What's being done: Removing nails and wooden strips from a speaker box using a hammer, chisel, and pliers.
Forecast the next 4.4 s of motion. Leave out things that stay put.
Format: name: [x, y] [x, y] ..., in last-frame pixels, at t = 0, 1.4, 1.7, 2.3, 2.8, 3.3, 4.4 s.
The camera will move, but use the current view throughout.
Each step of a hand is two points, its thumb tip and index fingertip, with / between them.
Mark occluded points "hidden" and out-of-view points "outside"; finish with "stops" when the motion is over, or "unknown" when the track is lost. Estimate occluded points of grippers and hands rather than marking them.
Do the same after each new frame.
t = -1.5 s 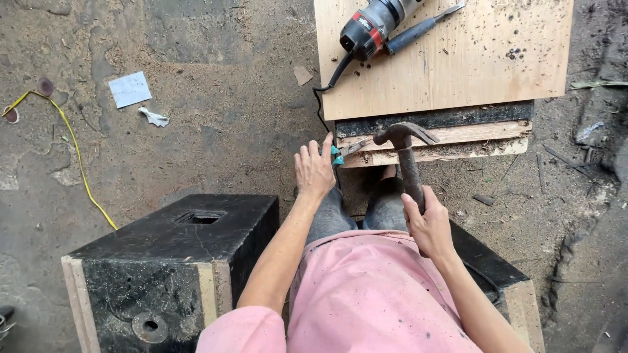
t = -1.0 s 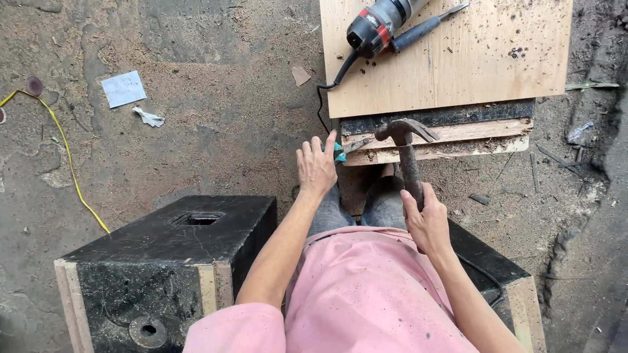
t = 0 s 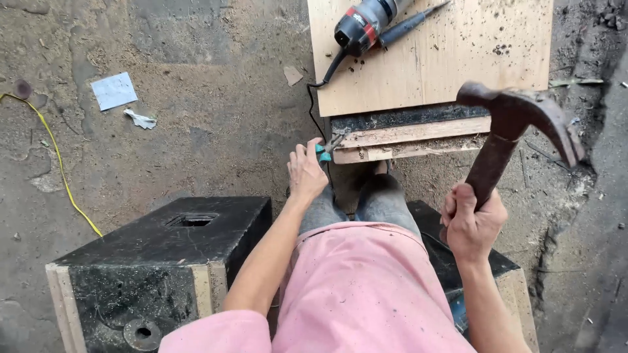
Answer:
claw hammer: [496, 152] [579, 126] outside outside outside outside [612, 79]
teal-handled pliers: [327, 150] [515, 175] [485, 159] [534, 132] [526, 135] [531, 134] [534, 137]
left hand: [314, 170]/[318, 142] [508, 192]/[507, 169] [490, 179]/[478, 164] [541, 140]/[521, 137] [534, 145]/[518, 143] [540, 149]/[524, 142] [525, 154]/[517, 145]
right hand: [466, 182]/[453, 193] [564, 155]/[569, 159] [620, 131]/[624, 138] outside outside outside outside

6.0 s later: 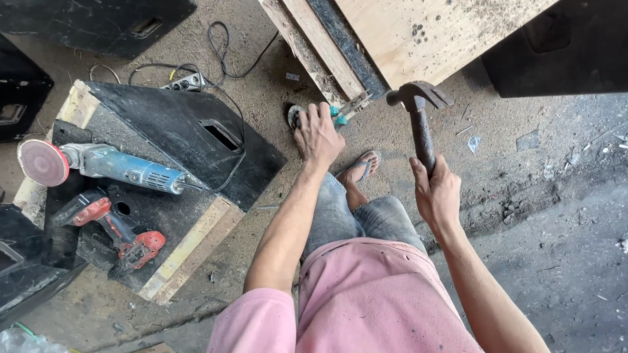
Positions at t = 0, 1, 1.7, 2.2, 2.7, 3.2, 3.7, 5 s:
claw hammer: [421, 132] [425, 117] [420, 155] [418, 142] [436, 165] [417, 137] [409, 114] [391, 125]
teal-handled pliers: [341, 114] [343, 124] [360, 179] [362, 179] [340, 118] [340, 116] [332, 111] [340, 112]
left hand: [330, 131]/[326, 112] [326, 125]/[324, 110] [352, 189]/[350, 173] [352, 192]/[353, 171] [329, 136]/[326, 120] [323, 128]/[324, 113] stops
right hand: [415, 160]/[423, 174] [412, 135]/[419, 149] [386, 180]/[398, 187] [381, 166]/[395, 173] [403, 184]/[414, 194] [408, 160]/[409, 176] [410, 150]/[418, 166] [386, 158]/[397, 173]

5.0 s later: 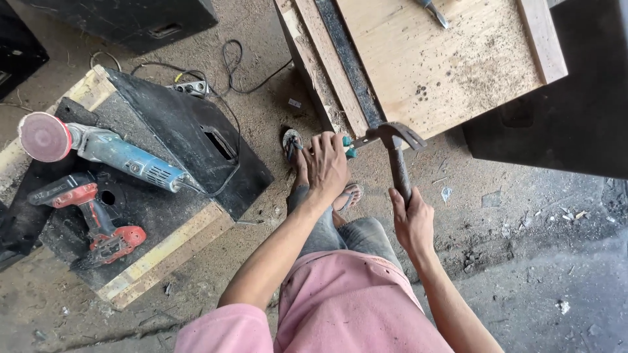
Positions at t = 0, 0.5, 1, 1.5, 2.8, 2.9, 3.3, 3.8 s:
claw hammer: [398, 165] [425, 170] [423, 181] [419, 175] [450, 176] [448, 178] [444, 166] [402, 163]
right hand: [391, 192]/[398, 207] [417, 187]/[406, 202] [416, 199]/[406, 214] [413, 194]/[404, 209] [438, 195]/[428, 210] [435, 198]/[425, 213] [436, 194]/[426, 208] [401, 183]/[406, 199]

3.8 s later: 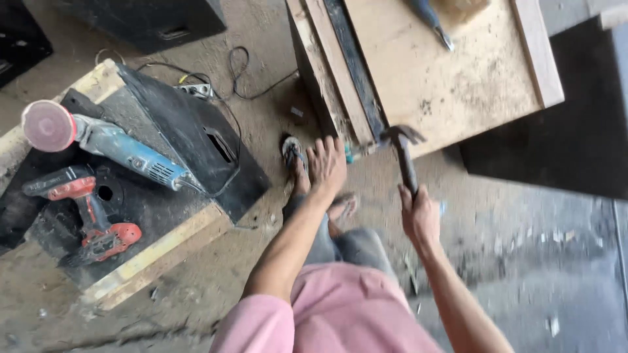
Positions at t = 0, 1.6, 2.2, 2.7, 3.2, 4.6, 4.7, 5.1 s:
claw hammer: [405, 162] [546, 172] [466, 184] [464, 203] [462, 221] [418, 228] [416, 223] [414, 197]
teal-handled pliers: [352, 153] [351, 144] [335, 145] [356, 179] [380, 216] [345, 144] stops
left hand: [335, 150]/[337, 140] [342, 142]/[336, 137] [326, 163]/[326, 150] unknown
right hand: [404, 181]/[407, 198] [487, 209]/[462, 220] [444, 202]/[434, 217] unknown

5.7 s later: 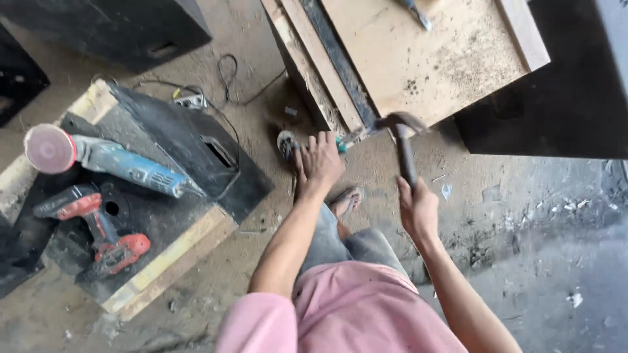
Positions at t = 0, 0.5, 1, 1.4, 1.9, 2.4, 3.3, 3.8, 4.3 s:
claw hammer: [405, 157] [435, 261] [393, 236] [380, 84] [340, 62] [318, 56] [304, 44] [295, 43] [294, 47]
teal-handled pliers: [344, 142] [296, 184] [265, 67] [312, 116] [279, 86] outside outside outside outside
left hand: [335, 158]/[331, 148] [298, 196]/[297, 185] [264, 76]/[264, 72] [284, 112]/[311, 106] [269, 88]/[285, 76] outside outside outside outside
right hand: [402, 186]/[404, 200] [427, 274]/[427, 295] [377, 244]/[374, 269] [339, 101]/[344, 110] [304, 77]/[308, 92] [289, 61]/[285, 78] [272, 58]/[279, 70] [263, 56]/[270, 71] [263, 59]/[265, 75]

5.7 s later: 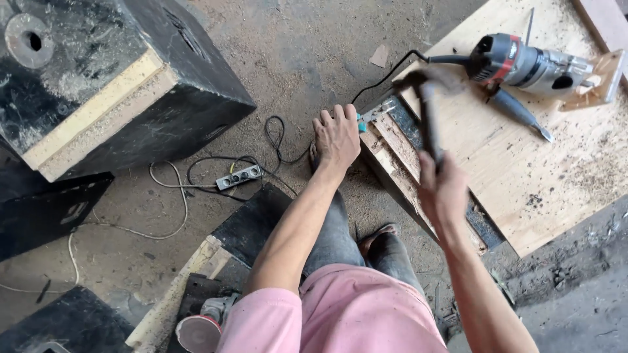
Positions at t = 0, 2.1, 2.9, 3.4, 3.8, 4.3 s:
claw hammer: [430, 123] [428, 137] [447, 214] [454, 208] [453, 221] [458, 171]
teal-handled pliers: [365, 120] [361, 115] [384, 237] [355, 139] [357, 118] [358, 117]
left hand: [349, 126]/[346, 117] [343, 121]/[344, 112] [360, 246]/[378, 230] [347, 157]/[350, 146] [339, 128]/[344, 113] [333, 117]/[344, 106]
right hand: [421, 156]/[428, 169] [420, 169]/[423, 179] [406, 239]/[417, 244] [416, 224]/[424, 236] [417, 237]/[427, 247] [443, 200]/[437, 220]

